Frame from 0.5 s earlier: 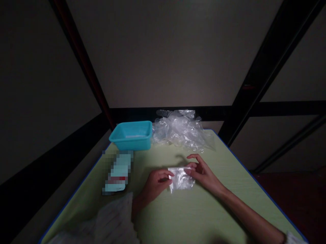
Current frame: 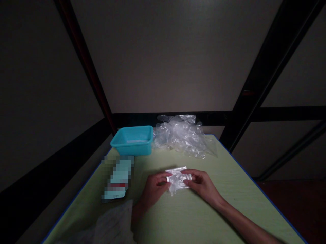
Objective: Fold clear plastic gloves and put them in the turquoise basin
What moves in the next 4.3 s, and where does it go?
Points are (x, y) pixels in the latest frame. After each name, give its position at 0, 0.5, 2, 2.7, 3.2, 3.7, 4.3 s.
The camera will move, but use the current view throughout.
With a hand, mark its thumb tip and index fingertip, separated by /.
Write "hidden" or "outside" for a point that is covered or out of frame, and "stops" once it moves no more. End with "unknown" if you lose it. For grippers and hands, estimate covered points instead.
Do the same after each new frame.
folded clear plastic glove: (178, 180) (179, 177) (178, 174) (177, 174) (177, 174) (178, 174) (188, 170)
left hand: (172, 186)/(173, 176) (172, 185)/(171, 170) (171, 180)/(159, 155) (140, 154)/(140, 147) (136, 152)/(137, 146) unknown
right hand: (182, 182)/(180, 176) (183, 182)/(179, 167) (183, 179)/(179, 163) (184, 176)/(181, 161) (183, 175)/(181, 162) (183, 175)/(181, 162) (194, 170)/(191, 157)

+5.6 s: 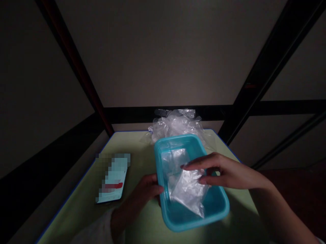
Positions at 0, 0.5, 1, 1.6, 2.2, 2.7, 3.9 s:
folded clear plastic glove: (190, 190) (184, 193) (183, 195) (183, 194) stops
turquoise plastic basin: (190, 180) (195, 187) (195, 187) (195, 187) (194, 186) stops
left hand: (165, 188)/(167, 188) (170, 194)/(173, 194) unknown
right hand: (198, 181)/(182, 171) (189, 189)/(178, 191) (186, 193)/(177, 195) (186, 193)/(173, 188) (184, 161)/(174, 161) (185, 174)/(167, 181) (182, 180)/(168, 184)

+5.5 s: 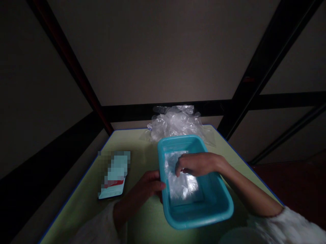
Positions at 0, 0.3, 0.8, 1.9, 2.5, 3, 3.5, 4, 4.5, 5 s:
folded clear plastic glove: (183, 186) (183, 185) (174, 174) hidden hidden hidden hidden hidden hidden hidden
turquoise plastic basin: (193, 180) (193, 180) (177, 163) (121, 131) (122, 134) stops
clear plastic glove: hidden hidden hidden hidden hidden hidden hidden (208, 137) (206, 139) (189, 168)
left hand: (167, 187)/(171, 188) (167, 186)/(170, 188) (152, 169)/(153, 169) (126, 136)/(124, 140) (125, 135)/(127, 136) unknown
right hand: (185, 171)/(176, 179) (181, 163)/(171, 168) (198, 132)/(192, 131) (190, 151)/(184, 149) (189, 153)/(182, 152) (188, 154)/(181, 153) (192, 153)/(186, 150) (205, 149)/(203, 147) (202, 148)/(199, 145) (178, 183)/(175, 185)

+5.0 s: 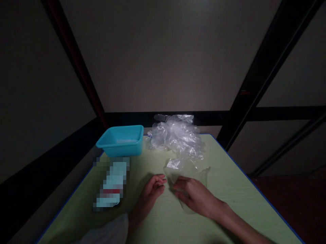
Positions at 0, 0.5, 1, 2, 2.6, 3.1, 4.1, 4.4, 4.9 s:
clear plastic glove: (187, 178) (179, 201) (178, 208) (182, 207) (177, 197) stops
left hand: (164, 186)/(163, 186) (166, 192)/(166, 184) (165, 198)/(170, 183) (154, 188)/(160, 178) (147, 184)/(157, 171) (164, 199)/(170, 187) (167, 206)/(172, 183) stops
right hand: (177, 193)/(173, 196) (174, 225)/(163, 222) (179, 188)/(171, 166) (188, 176)/(186, 164) (199, 162)/(194, 155) (178, 185)/(178, 184) (169, 187)/(166, 171) (173, 178)/(172, 164) (177, 173)/(177, 159)

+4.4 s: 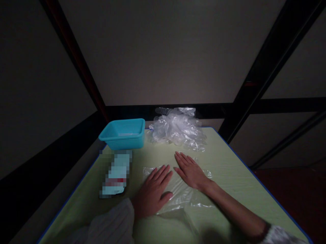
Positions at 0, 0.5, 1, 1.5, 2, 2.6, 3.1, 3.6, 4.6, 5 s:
left hand: (170, 194)/(174, 175) (168, 195)/(173, 174) (165, 183)/(168, 166) (170, 205)/(175, 178) (171, 220)/(176, 180) (170, 205)/(176, 180) (170, 203)/(175, 178) unknown
right hand: (175, 169)/(173, 156) (179, 165)/(179, 152) (176, 173)/(168, 161) (181, 216)/(165, 170) (198, 231)/(165, 177) (182, 169)/(177, 156) (183, 165)/(181, 157) (186, 163)/(180, 160) (187, 161)/(183, 163) (189, 160)/(186, 162)

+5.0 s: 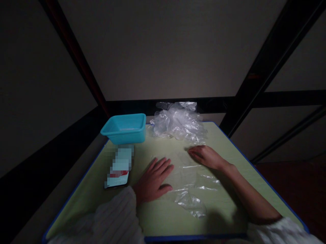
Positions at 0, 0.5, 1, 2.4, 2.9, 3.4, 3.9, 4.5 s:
clear plastic glove: (183, 178) (182, 176) (183, 173) (181, 171) (181, 171) (182, 169) stops
left hand: (170, 188)/(175, 168) (160, 189)/(164, 191) (160, 198)/(161, 195) (158, 187)/(164, 181) (156, 186)/(163, 176) (168, 217)/(177, 183) unknown
right hand: (190, 154)/(186, 155) (185, 174)/(182, 176) (204, 225)/(197, 203) (188, 167)/(187, 160) (189, 165)/(183, 163) (179, 193)/(170, 169) (180, 198)/(172, 168) (187, 175)/(180, 156)

